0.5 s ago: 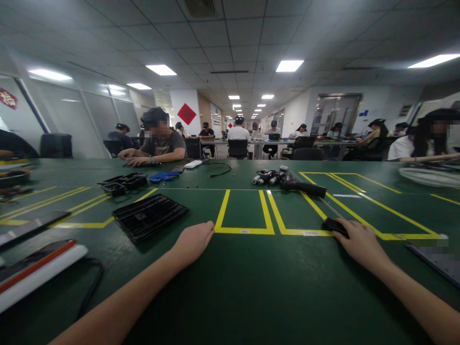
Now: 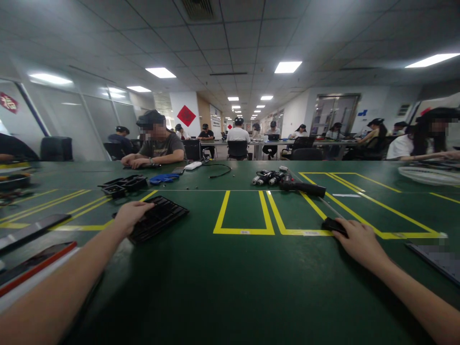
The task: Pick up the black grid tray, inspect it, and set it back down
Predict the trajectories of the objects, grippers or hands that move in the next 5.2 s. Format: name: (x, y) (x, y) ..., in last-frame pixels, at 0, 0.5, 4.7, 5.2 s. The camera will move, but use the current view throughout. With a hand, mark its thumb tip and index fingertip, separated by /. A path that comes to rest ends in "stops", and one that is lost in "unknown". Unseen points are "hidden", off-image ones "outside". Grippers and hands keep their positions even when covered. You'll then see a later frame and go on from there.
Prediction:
black grid tray: (153, 218) (163, 213) (292, 276) (261, 244)
left hand: (155, 203)/(150, 209) (163, 209)/(152, 213) (254, 270)/(249, 253) (233, 241)/(228, 230)

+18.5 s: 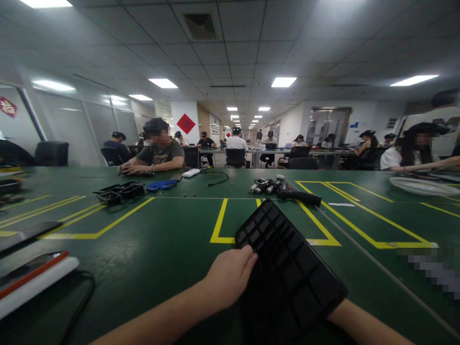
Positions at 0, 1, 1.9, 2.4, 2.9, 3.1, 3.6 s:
black grid tray: (284, 268) hidden (191, 205) (140, 224) stops
left hand: (254, 256)/(249, 270) (246, 254)/(246, 250) (190, 208)/(180, 212) (159, 211)/(154, 212) (204, 229)/(204, 232) (195, 217)/(195, 221) (152, 223)/(138, 225)

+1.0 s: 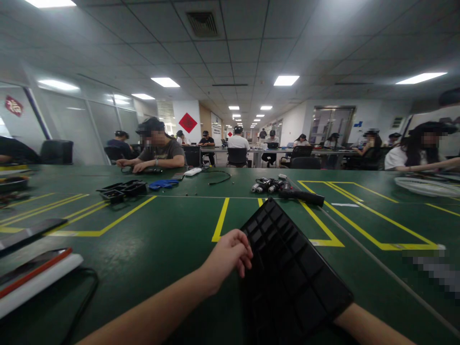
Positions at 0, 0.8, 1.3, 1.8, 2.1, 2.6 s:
black grid tray: hidden (193, 203) (142, 222) stops
left hand: (247, 253)/(248, 249) (191, 207)/(182, 211) (161, 209)/(156, 210) (206, 227)/(206, 230) (197, 215)/(196, 219) (153, 221)/(140, 223)

